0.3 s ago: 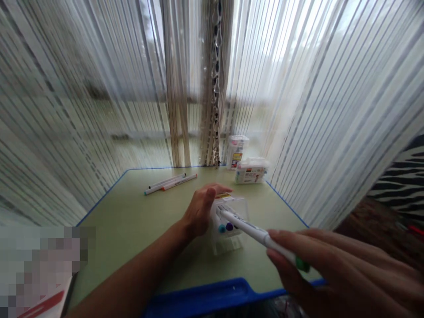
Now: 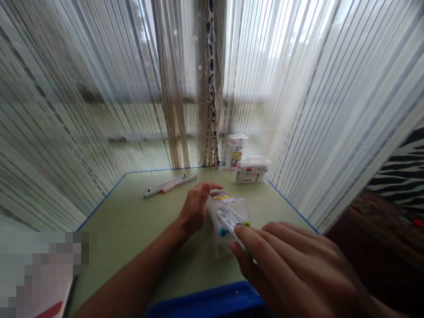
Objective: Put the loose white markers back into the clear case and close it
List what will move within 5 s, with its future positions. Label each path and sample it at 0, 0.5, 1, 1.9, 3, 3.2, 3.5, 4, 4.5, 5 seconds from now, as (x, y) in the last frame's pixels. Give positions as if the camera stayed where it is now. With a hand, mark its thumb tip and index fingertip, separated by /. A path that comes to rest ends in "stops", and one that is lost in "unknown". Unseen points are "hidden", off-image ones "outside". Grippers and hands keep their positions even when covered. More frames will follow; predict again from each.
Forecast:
white marker with green cap: (233, 230) (224, 220) stops
white marker with pink cap: (180, 184) (180, 184) (180, 184) (180, 184) (182, 182) (181, 183) (186, 186) (215, 178) (219, 172) (219, 173)
left hand: (207, 183)/(223, 191) (205, 182)/(217, 190) (204, 182)/(216, 191) (203, 181)/(213, 189) (180, 187)/(177, 183) (180, 187)/(176, 184) (184, 187)/(183, 188) (213, 182)/(212, 181) (202, 175)/(204, 172) (205, 177)/(206, 173)
right hand: (241, 247)/(237, 249) (221, 235)/(227, 240) (212, 236)/(225, 233) (236, 157)/(232, 167) (227, 178)/(225, 185) (227, 178)/(224, 185) (227, 178)/(225, 185) (227, 178)/(225, 171) (233, 171)/(231, 170) (233, 172)/(230, 171)

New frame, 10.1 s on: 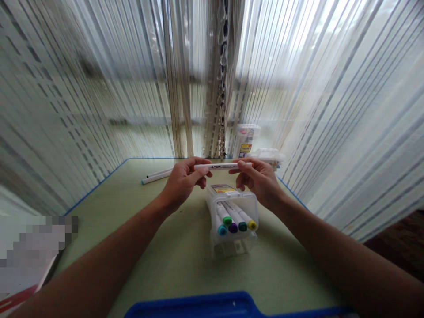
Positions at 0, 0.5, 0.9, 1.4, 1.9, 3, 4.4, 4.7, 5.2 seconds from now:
left hand: (211, 169)/(211, 166) (213, 170)/(212, 166) (211, 168)/(212, 166) (205, 166)/(211, 166) (204, 164)/(209, 165) (212, 166)/(211, 165) (197, 157)/(207, 158) (208, 163)/(208, 161) (212, 165)/(208, 163)
right hand: (238, 162)/(235, 165) (236, 164)/(235, 165) (238, 163)/(236, 165) (240, 161)/(234, 164) (244, 169)/(234, 162) (237, 163)/(235, 164) (249, 155)/(239, 158) (241, 158)/(235, 160) (234, 165)/(234, 162)

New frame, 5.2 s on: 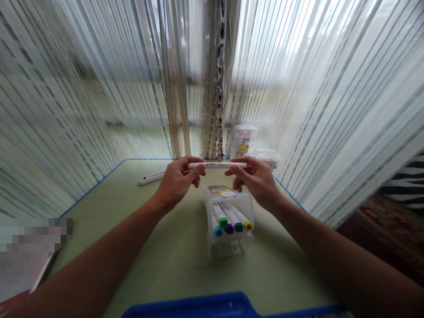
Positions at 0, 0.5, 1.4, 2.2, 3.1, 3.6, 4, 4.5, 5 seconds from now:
left hand: (209, 166)/(205, 164) (202, 160)/(204, 162) (194, 156)/(203, 159) (211, 169)/(205, 168) (194, 159)/(201, 160) (195, 158)/(202, 160) (209, 167)/(206, 166) (207, 164)/(204, 164) (198, 157)/(202, 160)
right hand: (230, 166)/(231, 163) (239, 158)/(233, 161) (244, 153)/(235, 163) (230, 167)/(232, 167) (243, 158)/(235, 159) (244, 155)/(237, 159) (236, 160)/(236, 164) (233, 163)/(234, 166) (239, 158)/(234, 162)

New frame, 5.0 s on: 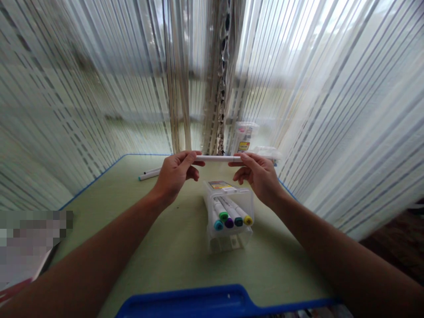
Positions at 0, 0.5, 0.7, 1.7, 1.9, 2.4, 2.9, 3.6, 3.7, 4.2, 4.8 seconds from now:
left hand: (199, 154)/(203, 157) (193, 153)/(201, 156) (194, 153)/(201, 156) (205, 160)/(202, 160) (200, 157)/(202, 158) (192, 156)/(202, 157) (193, 155)/(202, 157) (211, 165)/(205, 167) (212, 167)/(205, 169) (209, 161)/(205, 166) (198, 154)/(202, 160)
right hand: (240, 156)/(235, 160) (242, 154)/(235, 156) (243, 153)/(236, 157) (235, 160)/(233, 163) (237, 158)/(233, 161) (241, 156)/(235, 158) (242, 155)/(236, 160) (235, 160)/(234, 165) (233, 162)/(233, 166) (237, 158)/(235, 164) (242, 153)/(236, 161)

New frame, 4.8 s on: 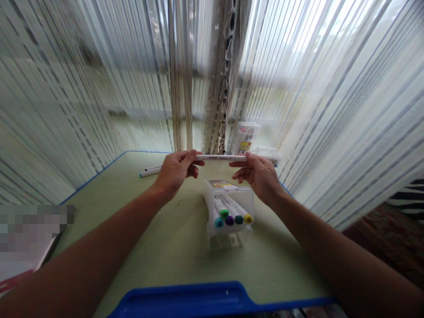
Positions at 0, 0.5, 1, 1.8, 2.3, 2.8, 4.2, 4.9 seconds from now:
left hand: (200, 152)/(204, 157) (198, 152)/(202, 157) (213, 164)/(206, 165) (206, 160)/(205, 160) (201, 156)/(204, 157) (196, 156)/(203, 157) (198, 159)/(202, 157) (198, 154)/(202, 155)
right hand: (244, 152)/(237, 159) (243, 153)/(237, 160) (235, 161)/(236, 163) (237, 159)/(237, 162) (240, 155)/(237, 159) (244, 153)/(237, 156) (238, 158)/(240, 153) (233, 163)/(236, 159)

